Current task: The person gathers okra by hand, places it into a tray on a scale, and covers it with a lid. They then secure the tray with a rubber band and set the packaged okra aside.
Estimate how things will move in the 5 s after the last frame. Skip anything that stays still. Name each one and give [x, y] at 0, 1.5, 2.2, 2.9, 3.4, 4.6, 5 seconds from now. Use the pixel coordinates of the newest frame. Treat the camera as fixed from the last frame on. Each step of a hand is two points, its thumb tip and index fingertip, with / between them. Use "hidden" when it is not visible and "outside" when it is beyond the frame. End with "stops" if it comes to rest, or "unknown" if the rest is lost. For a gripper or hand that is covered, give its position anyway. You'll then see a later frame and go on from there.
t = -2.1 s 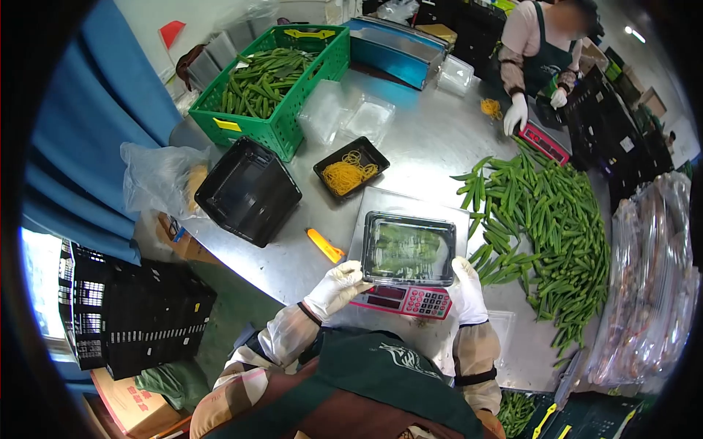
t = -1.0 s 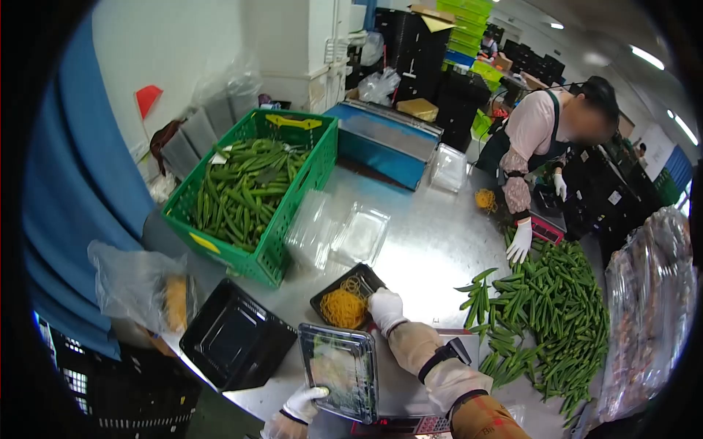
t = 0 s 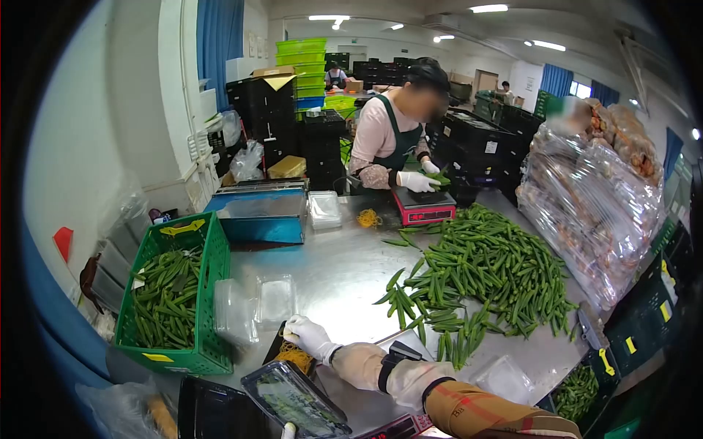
lidded black tray of okra: [294, 402] [418, 427] [362, 362] [337, 281] stops
open black plastic tray: [220, 413] [220, 413] [220, 413] [220, 413] [179, 405] hidden [341, 386]
left hand: [286, 424]/[292, 419] outside/[419, 424] [373, 387]/[379, 385] [255, 399]/[235, 389] [186, 425]/[182, 420] [483, 298]/[486, 290] [501, 320]/[501, 311]
right hand: [286, 336]/[289, 334] [514, 426]/[494, 424] [522, 392]/[511, 384] [490, 394]/[478, 390] [493, 404]/[482, 399] [529, 297]/[540, 286] [517, 326]/[519, 310]

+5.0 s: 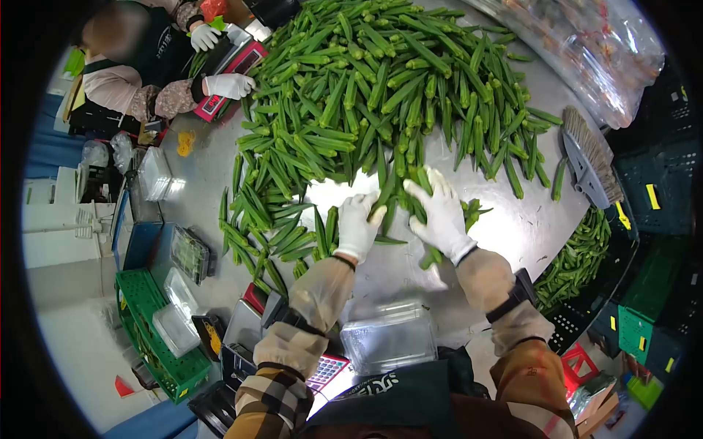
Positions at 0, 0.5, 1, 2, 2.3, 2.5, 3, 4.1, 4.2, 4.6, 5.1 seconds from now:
single okra pod: hidden [484, 236] [483, 257] hidden hidden hidden hidden hidden hidden hidden hidden
bunch of okra pods: hidden hidden hidden [503, 313] [499, 307] [506, 303] [519, 322] [487, 258] [465, 257] [459, 259] [484, 241]
left hand: [381, 211]/[377, 192] [331, 261]/[327, 247] [354, 282]/[348, 266] [466, 375]/[473, 349] [435, 370]/[439, 346] [407, 360]/[410, 340] [408, 357]/[413, 339] [426, 270]/[415, 252] [420, 277]/[412, 260] [353, 245]/[345, 237] [350, 247]/[343, 234]
right hand: [415, 218]/[410, 185] [501, 243]/[513, 216] [494, 272]/[498, 256] [617, 315]/[621, 306] [491, 297]/[497, 283] [499, 290]/[490, 280] [517, 299]/[502, 282] [469, 252]/[477, 249] [456, 259]/[475, 250] [453, 259]/[468, 244] [472, 234]/[480, 218]

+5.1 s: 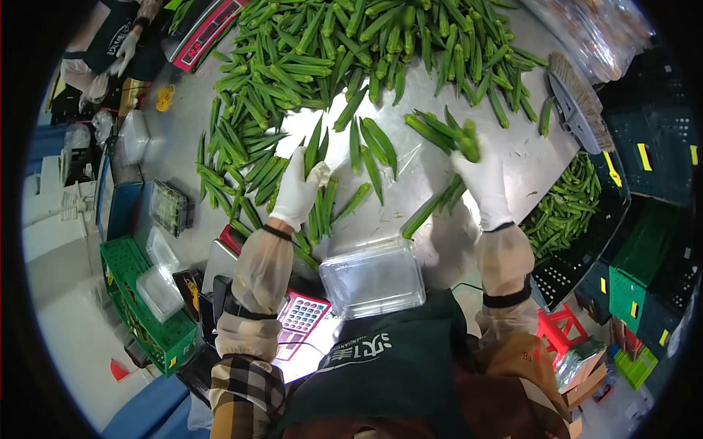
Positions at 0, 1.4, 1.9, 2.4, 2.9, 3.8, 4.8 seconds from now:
bunch of okra pods: [468, 143] [461, 178] [440, 119] [503, 114] [467, 124] [452, 132] [323, 271]
handful of okra pods: [315, 148] [429, 208] [358, 157] [346, 158] [332, 145] [342, 191] [287, 295]
left hand: [325, 164]/[318, 153] [421, 214]/[411, 201] [365, 182]/[352, 174] [354, 179]/[347, 175] [338, 163]/[326, 153] [324, 199]/[320, 190] [258, 291]/[291, 270]
right hand: [456, 151]/[463, 137] [454, 190]/[466, 178] [441, 129]/[451, 113] [493, 128]/[505, 114] [460, 140]/[480, 117] [451, 151]/[462, 126] [330, 282]/[313, 276]

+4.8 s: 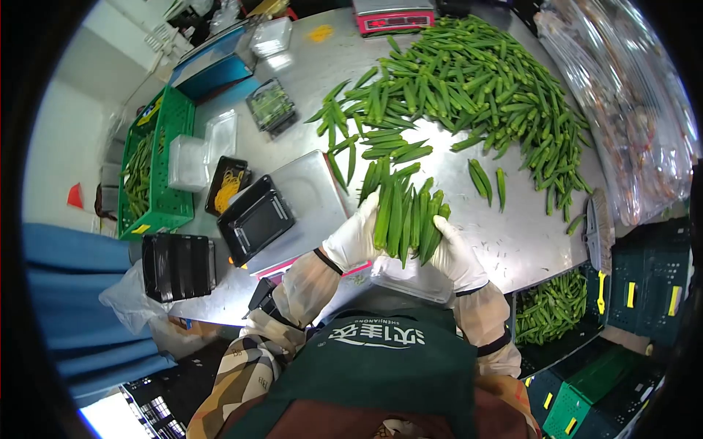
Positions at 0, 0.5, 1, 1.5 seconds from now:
bunch of okra pods: [415, 219] [282, 209] [261, 223] [261, 223]
left hand: [374, 194]/[405, 199] [247, 194]/[273, 193] [202, 207]/[213, 201] [186, 257]/[195, 251]
right hand: [437, 220]/[419, 213] [279, 220]/[274, 208] [322, 203]/[311, 206] [370, 209]/[375, 194]

